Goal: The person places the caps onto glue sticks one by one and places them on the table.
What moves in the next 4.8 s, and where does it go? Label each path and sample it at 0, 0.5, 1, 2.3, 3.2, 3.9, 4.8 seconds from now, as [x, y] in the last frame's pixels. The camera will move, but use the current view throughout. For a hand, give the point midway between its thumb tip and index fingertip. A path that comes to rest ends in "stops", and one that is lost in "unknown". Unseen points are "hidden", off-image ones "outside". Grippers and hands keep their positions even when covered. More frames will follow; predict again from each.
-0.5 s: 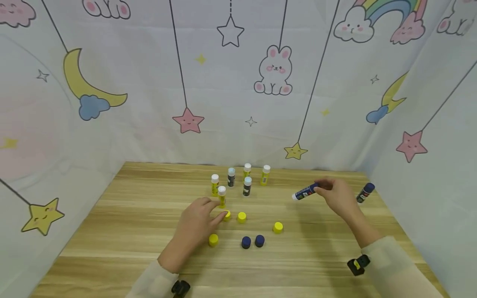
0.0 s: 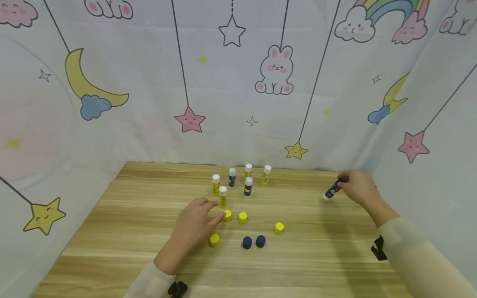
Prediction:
dark blue glue stick: [335, 189] [342, 191] [343, 190] hidden [344, 190] stops
left hand: [218, 209] [216, 210] [226, 215] [242, 228] [247, 231] [249, 234] [252, 236]
right hand: [331, 180] [339, 181] [340, 180] [320, 173] [278, 184] [257, 188] [246, 188]

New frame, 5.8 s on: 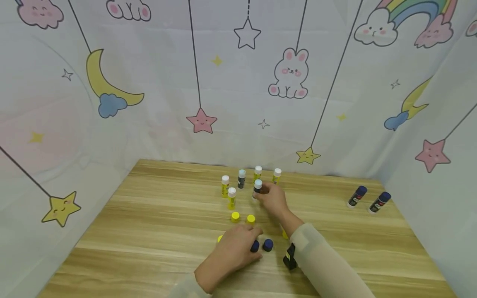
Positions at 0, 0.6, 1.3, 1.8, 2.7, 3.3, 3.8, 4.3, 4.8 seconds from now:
dark blue glue stick: [257, 190] [258, 192] [259, 194] [262, 197] [269, 196] [271, 202] [271, 206] [271, 209] [268, 211]
dark blue cap: [255, 246] [255, 246] [257, 246] [258, 243] [251, 229] [247, 219] [245, 210] stops
left hand: [257, 244] [257, 244] [257, 245] [256, 243] [252, 228] [247, 219] [244, 208] stops
right hand: [251, 188] [252, 188] [252, 190] [255, 192] [262, 196] [263, 200] [264, 206] [263, 209] [263, 210]

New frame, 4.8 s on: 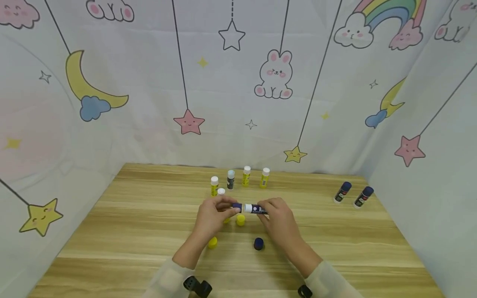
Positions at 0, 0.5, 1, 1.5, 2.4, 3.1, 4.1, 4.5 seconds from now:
dark blue cap: [237, 207] [238, 207] [240, 209] [242, 210] [244, 210] [245, 212] [250, 212] [253, 211]
left hand: [234, 204] [235, 205] [237, 206] [239, 208] [241, 208] [241, 210] [247, 209] [252, 209]

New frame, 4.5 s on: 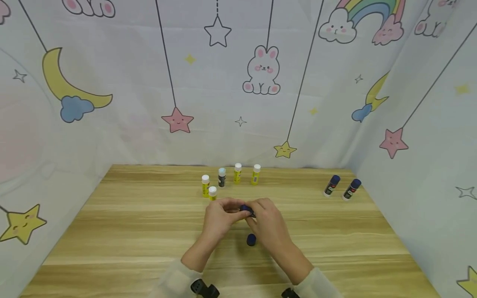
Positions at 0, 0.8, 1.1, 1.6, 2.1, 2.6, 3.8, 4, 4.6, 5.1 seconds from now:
dark blue glue stick: [251, 213] [264, 211] [275, 208] [292, 205] [304, 196] [312, 187] hidden hidden [315, 184] [315, 184]
dark blue cap: [244, 209] [257, 207] [269, 203] [293, 196] [308, 189] [316, 180] hidden hidden [319, 179] [319, 179]
left hand: [243, 207] [247, 208] [245, 208] [238, 207] [233, 205] [220, 198] [214, 208] [218, 210] [230, 218] [237, 225]
right hand: [241, 210] [252, 208] [262, 204] [286, 197] [300, 188] [307, 180] [302, 175] [298, 175] [283, 177] [265, 180]

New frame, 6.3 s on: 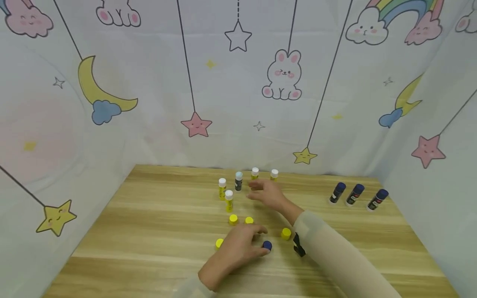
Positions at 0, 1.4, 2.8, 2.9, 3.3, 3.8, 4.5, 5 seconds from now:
dark blue glue stick: [238, 182] [238, 183] [245, 189] [247, 188] [250, 189] [254, 190] [260, 193] [269, 201]
dark blue cap: [267, 247] [267, 247] [267, 245] [267, 245] [269, 245] [268, 244] [258, 234] [244, 218]
left hand: [264, 240] [266, 241] [269, 244] [270, 245] [270, 247] [269, 247] [260, 234] [245, 216]
right hand: [243, 187] [232, 181] [237, 184] [239, 184] [242, 189] [247, 190] [253, 192] [261, 199]

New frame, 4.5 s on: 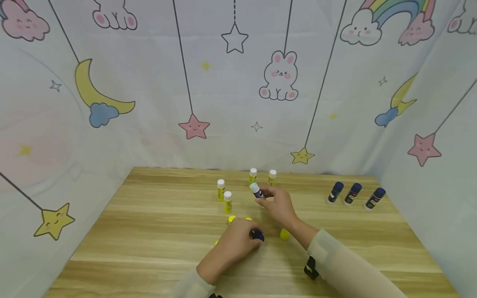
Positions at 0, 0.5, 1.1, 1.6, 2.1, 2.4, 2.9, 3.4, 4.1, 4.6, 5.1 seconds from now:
dark blue glue stick: [259, 194] [268, 202] [276, 207] [281, 206] [277, 210] [274, 213] [267, 217] stops
dark blue cap: [257, 235] [243, 219] [234, 209] [235, 207] [240, 209] [244, 211] [249, 213] [251, 216] [253, 218] stops
left hand: [259, 235] [244, 217] [233, 206] [232, 205] [238, 206] [242, 208] [246, 211] [248, 215] [250, 216] stops
right hand: [252, 193] [260, 200] [267, 206] [273, 205] [272, 210] [269, 213] [263, 215] stops

